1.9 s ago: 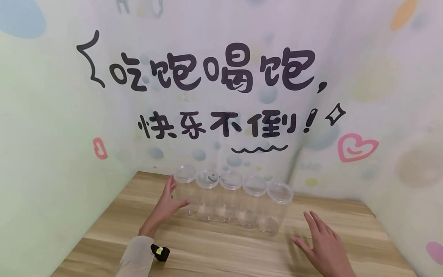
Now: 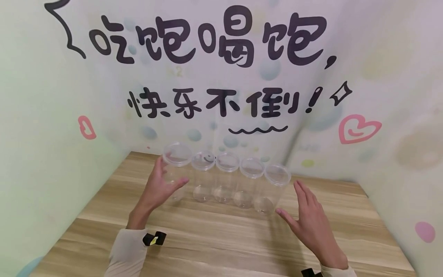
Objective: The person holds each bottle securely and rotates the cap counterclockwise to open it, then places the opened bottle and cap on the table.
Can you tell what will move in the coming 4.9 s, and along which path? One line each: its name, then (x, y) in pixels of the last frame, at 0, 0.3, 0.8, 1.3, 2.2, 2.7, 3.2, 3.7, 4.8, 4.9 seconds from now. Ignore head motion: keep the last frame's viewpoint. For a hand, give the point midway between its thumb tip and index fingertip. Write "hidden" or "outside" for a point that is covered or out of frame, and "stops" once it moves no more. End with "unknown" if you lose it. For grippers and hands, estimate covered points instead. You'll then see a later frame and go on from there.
clear plastic jar: (176, 177) (185, 179) (199, 182) (218, 188) (229, 197) (232, 199) (233, 201) (233, 201) (230, 204) (230, 204)
clear round screw lid: (177, 155) (191, 156) (208, 163) (228, 173) (240, 188) (245, 192) (249, 196) (250, 198) (245, 199) (245, 200)
left hand: (179, 165) (189, 166) (204, 175) (222, 185) (233, 196) (235, 198) (237, 199) (236, 199) (232, 204) (231, 204)
right hand: (285, 196) (284, 193) (279, 189) (271, 181) (253, 189) (246, 189) (244, 191) (243, 193) (240, 200) (239, 200)

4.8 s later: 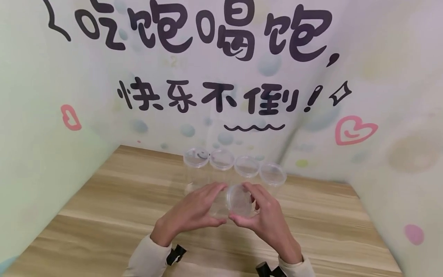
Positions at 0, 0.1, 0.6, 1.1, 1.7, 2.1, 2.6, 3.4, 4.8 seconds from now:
left hand: (226, 204) (225, 204) (228, 206) (228, 210) (234, 203) (236, 202) (235, 204) (232, 203) (231, 202)
right hand: (235, 200) (235, 200) (234, 201) (233, 205) (237, 190) (238, 190) (236, 192) (236, 196) (240, 192)

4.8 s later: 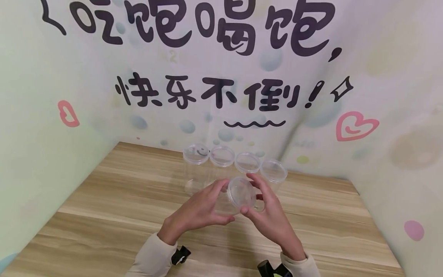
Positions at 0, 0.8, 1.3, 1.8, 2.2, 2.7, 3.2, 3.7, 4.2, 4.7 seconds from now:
right hand: (241, 189) (238, 193) (238, 195) (238, 195) (238, 197) (239, 198) (239, 199) (240, 192) (237, 193) (235, 193)

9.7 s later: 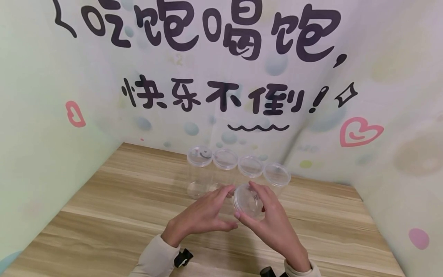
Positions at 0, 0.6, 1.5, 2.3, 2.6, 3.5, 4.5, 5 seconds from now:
right hand: (242, 196) (241, 198) (242, 201) (246, 194) (245, 196) (244, 199) (243, 204) (244, 206)

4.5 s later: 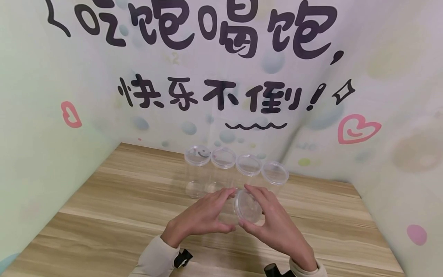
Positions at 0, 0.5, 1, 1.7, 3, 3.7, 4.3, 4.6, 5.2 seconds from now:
clear plastic jar: (230, 209) (230, 209) (230, 205) (231, 206) (222, 204) (201, 191) (170, 179) (158, 169) (147, 162)
left hand: (235, 209) (235, 209) (235, 205) (235, 206) (229, 205) (206, 190) (177, 172) (163, 163) (148, 155)

